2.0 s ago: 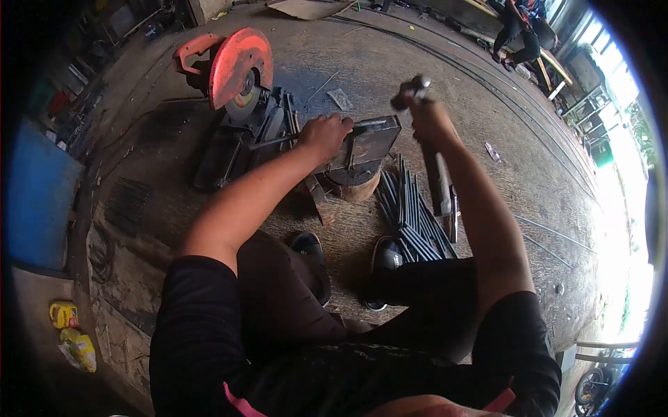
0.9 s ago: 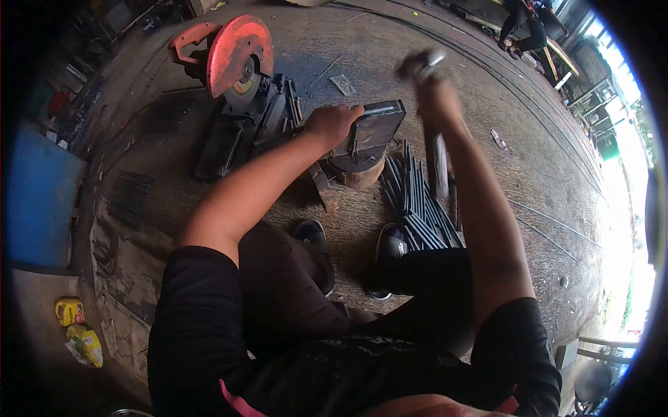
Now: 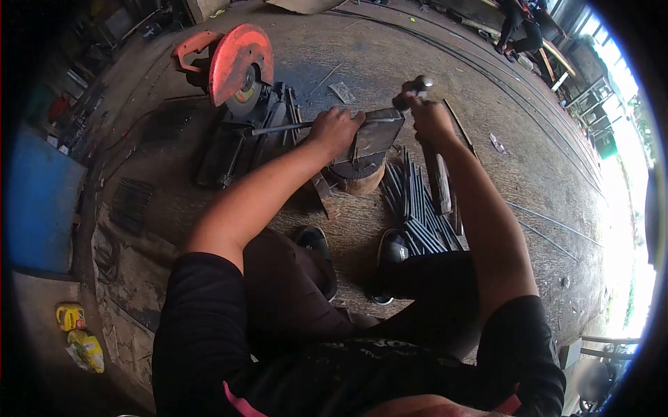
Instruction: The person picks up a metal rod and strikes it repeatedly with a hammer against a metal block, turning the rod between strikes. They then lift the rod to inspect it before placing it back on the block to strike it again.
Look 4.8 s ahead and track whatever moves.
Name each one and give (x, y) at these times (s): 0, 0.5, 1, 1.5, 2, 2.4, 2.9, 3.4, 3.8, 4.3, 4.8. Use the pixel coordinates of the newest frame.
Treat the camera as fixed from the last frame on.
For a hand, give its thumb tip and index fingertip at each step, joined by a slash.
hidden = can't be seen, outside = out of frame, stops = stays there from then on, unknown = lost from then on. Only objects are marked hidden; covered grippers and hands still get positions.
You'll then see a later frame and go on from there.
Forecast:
ball-peen hammer with wooden handle: (428, 141) (430, 145) (463, 75) (446, 124) (429, 148) (451, 72) (449, 103) (430, 143) (443, 90) (461, 77) (419, 141)
short steel rod: (322, 124) (334, 130) (334, 128) (333, 130) (331, 128) (331, 127) (333, 129) (334, 129) hidden hidden hidden
left hand: (353, 125)/(362, 115) (357, 129)/(360, 119) (358, 125)/(353, 122) (357, 127)/(351, 124) (352, 127)/(349, 122) (348, 125)/(358, 116) (353, 130)/(362, 122) (350, 127)/(357, 122) (359, 125)/(356, 123) (360, 121)/(351, 126) (356, 122)/(350, 127)
right hand: (408, 93)/(414, 115) (397, 107)/(412, 115) (445, 13)/(447, 37) (422, 72)/(431, 94) (398, 104)/(410, 121) (453, 12)/(449, 28) (429, 52)/(443, 65) (396, 101)/(405, 116) (421, 41)/(433, 53) (436, 16)/(445, 38) (400, 110)/(411, 127)

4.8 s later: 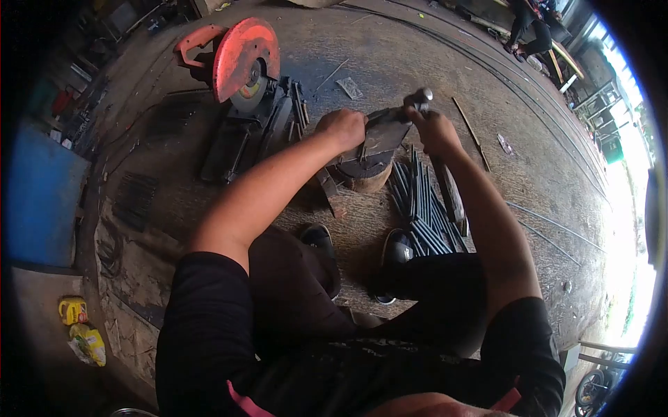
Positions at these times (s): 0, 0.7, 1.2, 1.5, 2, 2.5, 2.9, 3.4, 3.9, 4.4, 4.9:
ball-peen hammer with wooden handle: (435, 154) (401, 244) (393, 266) stops
short steel rod: hidden (356, 137) (381, 177) (398, 181) (394, 204) (394, 206) (401, 208) (398, 207) (441, 178) (432, 196) (392, 211)
left hand: (365, 122)/(358, 126) (371, 105)/(369, 117) (395, 143)/(385, 147) (407, 140)/(411, 141) (371, 105)/(400, 111) (377, 113)/(399, 117) (381, 116)/(400, 119) (371, 117)/(398, 122) (362, 141)/(365, 155) (414, 139)/(433, 140) (397, 117)/(396, 119)
right hand: (410, 111)/(420, 128) (384, 241)/(387, 243) (392, 210)/(388, 215) (412, 223)/(396, 213) (395, 243)/(383, 232) (393, 245)/(386, 236) (389, 248)/(404, 229) (395, 238)/(391, 230) (492, 203)/(451, 185) (443, 182)/(426, 184) (388, 235)/(382, 222)

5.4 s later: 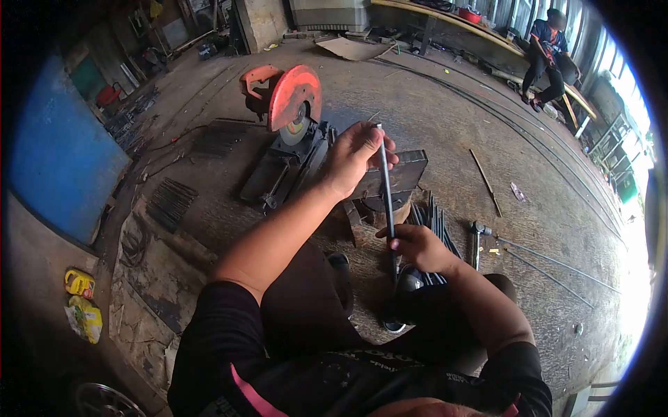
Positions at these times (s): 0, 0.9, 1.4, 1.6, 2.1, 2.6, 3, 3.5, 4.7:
ball-peen hammer with wooden handle: (398, 266) (398, 266) (398, 266) (398, 266) (398, 268) (396, 244) (437, 184) (436, 179) (442, 138)
short steel rod: (388, 203) (394, 208) (396, 199) (392, 201) (368, 177) (360, 170) (357, 163) (350, 150) (367, 164)
left hand: (377, 132)/(383, 136) (382, 147)/(400, 152) (386, 146)/(401, 150) (392, 169)/(401, 175) (382, 173)/(384, 183) (377, 166)/(373, 173) (375, 163)/(371, 165) (380, 156)/(379, 156) (382, 167)/(380, 168)
right hand: (392, 245)/(382, 238) (392, 248)/(392, 237) (399, 234)/(397, 226) (402, 217)/(398, 222) (386, 257)/(382, 261) (388, 236)/(386, 241) (428, 180)/(429, 174) (420, 141)/(429, 154) (444, 97)/(443, 109)

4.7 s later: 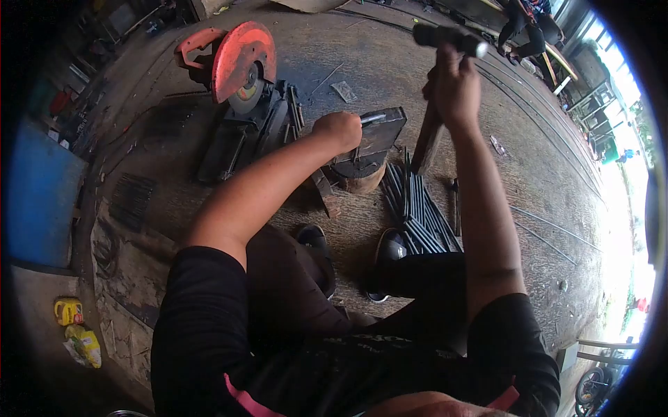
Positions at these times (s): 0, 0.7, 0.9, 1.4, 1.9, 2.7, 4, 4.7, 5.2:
ball-peen hammer with wooden handle: (438, 102) (426, 120) (424, 148) (421, 139) (452, 81) (435, 105) (452, 85) (422, 146) (427, 147)
left hand: (353, 131)/(350, 132) (357, 131)/(353, 132) (358, 136)/(353, 137) (361, 130)/(355, 130) (361, 126)/(354, 124) (361, 128)/(359, 128) (358, 124)/(359, 121) stops
right hand: (436, 48)/(433, 63) (413, 67)/(419, 78) (399, 101)/(407, 122) (399, 95)/(412, 102) (444, 15)/(438, 45) (421, 50)/(428, 70) (443, 21)/(441, 51) (396, 101)/(406, 124) (408, 93)/(410, 106)

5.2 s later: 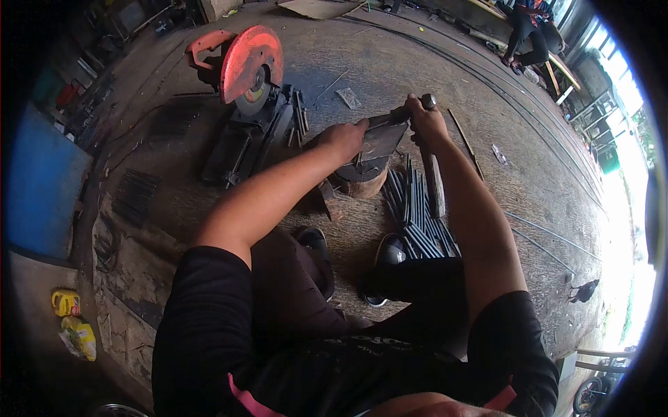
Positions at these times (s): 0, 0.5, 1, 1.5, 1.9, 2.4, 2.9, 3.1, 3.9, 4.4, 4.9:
ball-peen hammer with wooden handle: (427, 151) (446, 109) (430, 124) (446, 72) (431, 148) (431, 148) (437, 110) (433, 142) (450, 103) (438, 142) (422, 151)
right hand: (410, 99)/(412, 112) (426, 47)/(430, 49) (414, 70)/(419, 69) (444, 9)/(436, 9) (402, 102)/(407, 107) (401, 107)/(410, 107) (410, 52)/(417, 55) (396, 108)/(401, 96) (423, 38)/(422, 43) (404, 96)/(422, 95) (399, 97)/(412, 93)

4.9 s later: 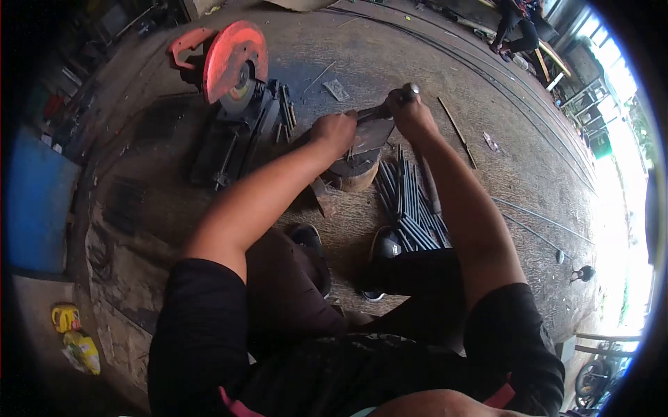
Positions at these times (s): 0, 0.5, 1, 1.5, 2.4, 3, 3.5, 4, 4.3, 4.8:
ball-peen hammer with wooden handle: (415, 144) (428, 102) (458, 64) (423, 139) (406, 150) (432, 145) (431, 133) (428, 141) (428, 135) (416, 135)
short steel rod: (332, 128) (335, 129) (335, 131) (336, 130) (311, 149) (331, 111) (331, 118) (337, 120) (337, 124) (335, 130)
left hand: (354, 117)/(349, 115) (360, 126)/(351, 125) (361, 127)/(351, 128) (357, 132)/(353, 131) (338, 145)/(321, 145) (357, 118)/(341, 124) (357, 115)/(346, 118) (364, 113)/(349, 120) (364, 115)/(346, 125) (365, 124)/(350, 130)
right hand: (390, 89)/(403, 85) (407, 40)/(416, 48) outside (388, 107)/(402, 95) (407, 122)/(406, 110) (408, 113)/(417, 105) (400, 111)/(406, 98) (404, 95)/(410, 104) (402, 87)/(406, 95) (388, 91)/(398, 94)

